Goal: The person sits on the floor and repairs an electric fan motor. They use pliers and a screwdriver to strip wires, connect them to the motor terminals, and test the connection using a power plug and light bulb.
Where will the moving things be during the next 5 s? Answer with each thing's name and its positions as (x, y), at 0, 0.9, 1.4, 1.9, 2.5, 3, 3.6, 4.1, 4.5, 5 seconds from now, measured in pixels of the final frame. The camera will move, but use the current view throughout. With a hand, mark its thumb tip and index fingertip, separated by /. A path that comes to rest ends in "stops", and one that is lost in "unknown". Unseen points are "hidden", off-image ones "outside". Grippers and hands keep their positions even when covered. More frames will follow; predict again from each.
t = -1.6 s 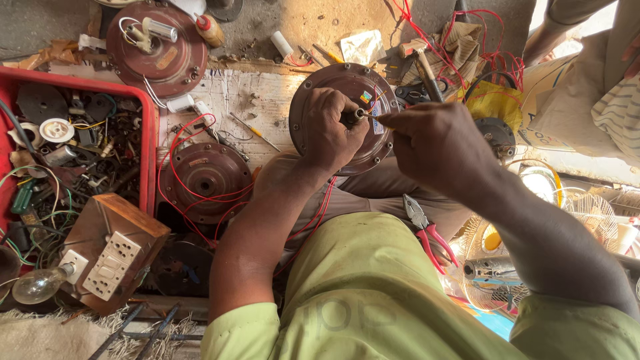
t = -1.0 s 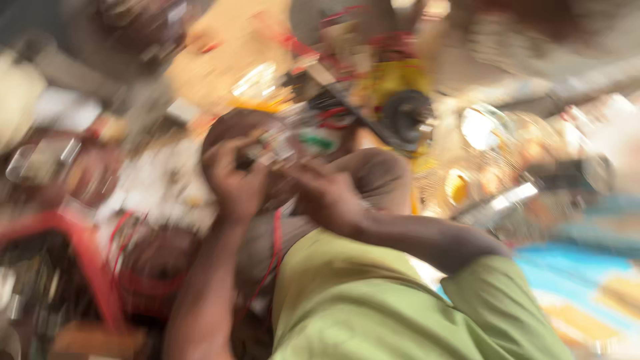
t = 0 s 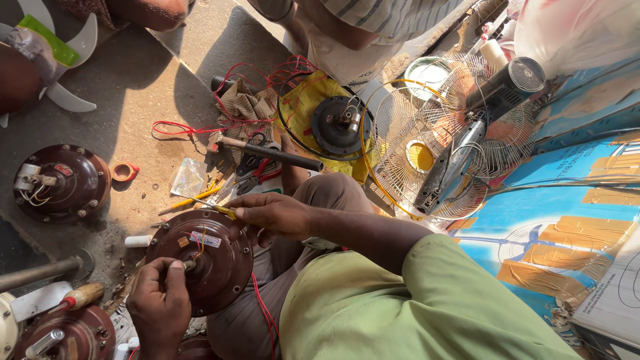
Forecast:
maroon fan motor with sticker: (200, 262) (171, 239) (179, 247) (168, 229) (169, 229) (171, 236) (172, 230) (177, 229) (171, 233) (164, 228)
small yellow screwdriver: (218, 209) (236, 221) (233, 214) (229, 205) (194, 222) (195, 219) (205, 220) (199, 222) (192, 229) (204, 222)
left hand: (177, 262)/(174, 263) (143, 254)/(140, 253) (173, 249)/(163, 243) (160, 230)/(154, 228) (164, 234)/(158, 232) (161, 236)/(159, 234) (155, 243)/(151, 240) (162, 243)/(159, 240) (157, 249)/(148, 244) (160, 235)/(152, 235)
right hand: (240, 214)/(223, 213) (253, 233)/(244, 227) (341, 113)/(338, 109) (249, 214)/(234, 199) (198, 236)/(187, 220) (198, 238)/(190, 231) (197, 244)/(186, 229) (200, 245)/(193, 233) (194, 250)/(183, 236) (227, 230)/(215, 218)

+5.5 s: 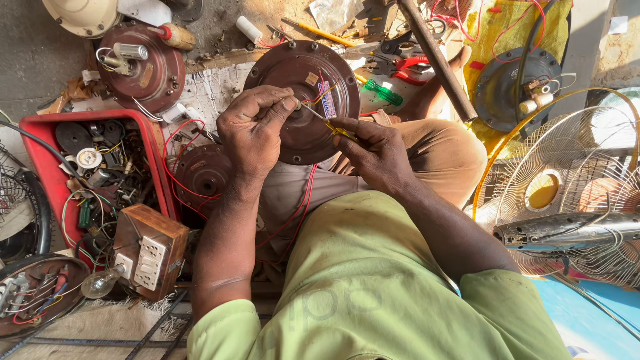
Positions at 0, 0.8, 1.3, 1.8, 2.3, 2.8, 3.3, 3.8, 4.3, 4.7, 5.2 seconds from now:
maroon fan motor with sticker: (302, 102) (311, 102) (310, 88) (315, 96) (314, 94) (316, 93) (335, 98) (300, 121) (229, 19) outside (281, 25)
small yellow screwdriver: (330, 123) (332, 124) (353, 121) (326, 117) (323, 111) (318, 106) (398, 113) (367, 108) stops
dark grey fan motor with capacitor: (517, 89) (517, 89) (517, 89) (517, 89) (517, 89) (517, 89) (517, 89) (521, 109) (512, 118) (541, 103) (582, 68)
thin black ring: (528, 55) (528, 55) (528, 55) (528, 55) (528, 55) (528, 55) (537, 69) (542, 78) (546, 83) (578, 71) (558, 49)
left hand: (291, 102)/(285, 97) (291, 104)/(295, 95) (300, 95)/(290, 87) (298, 100)/(293, 99) (295, 106)/(282, 80) (291, 95)/(285, 90) (309, 119)/(296, 106) (292, 113)/(278, 123) (204, 22)/(196, 49) outside/(271, 10) (271, 33)/(262, 43)
right hand: (338, 141)/(333, 123) (340, 136)/(324, 115) (357, 128)/(347, 113) (348, 129)/(343, 118) (344, 120)/(338, 115) (333, 113)/(327, 105) (395, 109)/(393, 96) (546, 97)/(549, 109) (513, 114)/(547, 118) (536, 110)/(550, 118) (569, 80)/(590, 85)

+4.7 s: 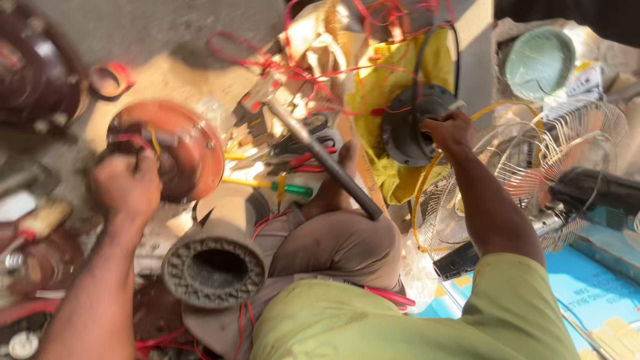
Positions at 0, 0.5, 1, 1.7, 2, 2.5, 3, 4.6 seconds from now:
maroon fan motor with sticker: (165, 152) (172, 170) (176, 180) stops
dark grey fan motor with capacitor: (422, 125) (431, 86) (364, 136) (139, 337) (126, 351) (90, 346) stops
thin black ring: (436, 88) (408, 76) (359, 113) (130, 311) (164, 304) (136, 319) outside hidden
left hand: (151, 148)/(154, 169) (163, 184)/(162, 193) (303, 130)/(292, 136) (183, 283)/(175, 267) (187, 308)/(183, 299) (129, 336)/(108, 310) outside/(53, 334) outside
right hand: (425, 128)/(441, 127) (433, 98)/(450, 94) (399, 152)/(411, 129) (248, 255)/(253, 227) (232, 261)/(212, 222) (316, 155)/(299, 151) (361, 120)/(362, 95) (333, 189)/(329, 179)

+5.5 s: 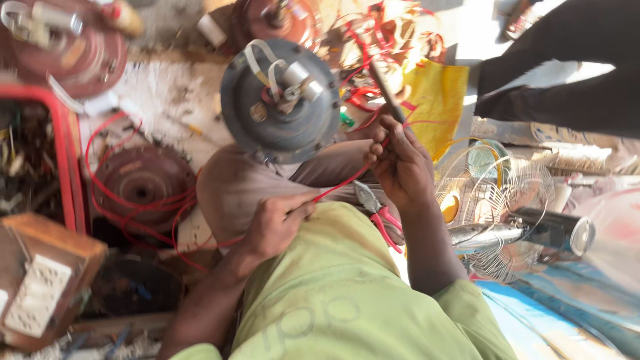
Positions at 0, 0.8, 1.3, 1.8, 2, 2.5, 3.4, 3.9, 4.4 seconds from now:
red wire with orange plug: (280, 218) (253, 233) (254, 234) (257, 234) (256, 232) (262, 237) (266, 235) (242, 243) (214, 253)
left hand: (313, 207)/(318, 197) (335, 161)/(333, 153) (311, 188)/(313, 189) (312, 179)/(312, 158) (322, 181)/(324, 167) (312, 174)/(311, 155) (306, 177)/(308, 172) (302, 165)/(301, 161) (265, 181)/(264, 165)
right hand: (397, 127)/(381, 119) (343, 167)/(340, 159) (334, 184)/(327, 180) (343, 173)/(336, 173) (342, 174)/(336, 176) (339, 186)/(335, 175) (335, 191)/(332, 169) (328, 171)/(328, 163) (343, 164)/(340, 162)

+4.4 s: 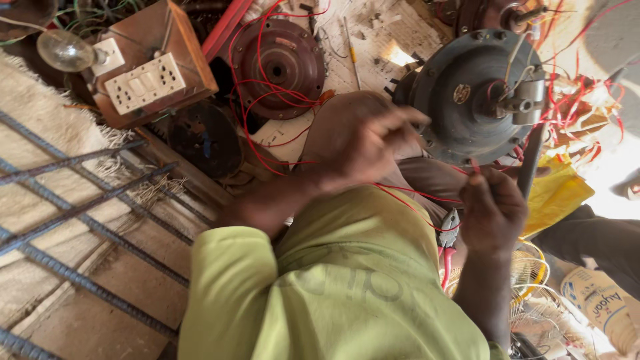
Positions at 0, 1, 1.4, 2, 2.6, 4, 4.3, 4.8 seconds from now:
red wire with orange plug: (310, 165) (317, 164) (326, 146) (322, 151) (321, 161) (321, 147) stops
left hand: (396, 138)/(408, 123) (294, 87)/(293, 85) (226, 43)/(214, 31) (196, 27)/(201, 21) (200, 47)/(205, 19) (426, 143)/(424, 138) (424, 149)/(420, 144) (424, 153)/(422, 148)
right hand: (480, 178)/(479, 174) (543, 197)/(534, 200) (545, 193)/(537, 196) (539, 189)/(531, 192) (538, 192)/(532, 195) (436, 157)/(433, 153) (434, 163)/(432, 158) (439, 167)/(432, 166)

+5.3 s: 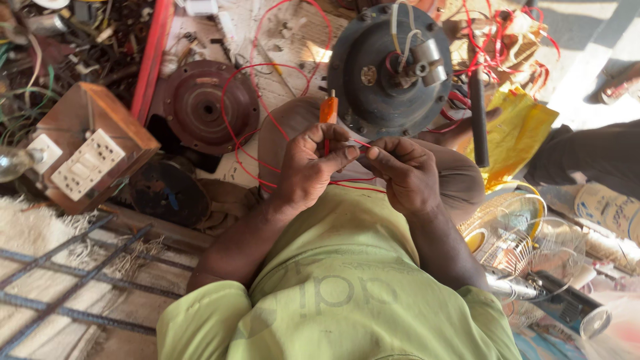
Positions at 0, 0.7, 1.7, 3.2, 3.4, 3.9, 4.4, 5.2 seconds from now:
red wire with orange plug: (255, 168) (221, 197) (314, 188) (334, 179) (306, 188) (247, 197) (242, 201) (276, 208)
red-handled pliers: (456, 103) hidden hidden (443, 126) (430, 156) (469, 148) (468, 89) (255, 202)
left hand: (354, 151)/(348, 137) (41, 167)/(42, 172) (194, 155)/(182, 145) (431, 108)/(435, 121) (424, 138)/(422, 142) (469, 179)/(477, 127) (488, 144)/(516, 98) (270, 187)/(267, 183)
right hand: (376, 151)/(372, 152) (477, 133)/(481, 150) (519, 175)/(516, 179) (499, 193)/(489, 192) (499, 199)/(493, 196) (529, 235)/(520, 235) (501, 243)/(498, 236) (475, 167)/(468, 169)

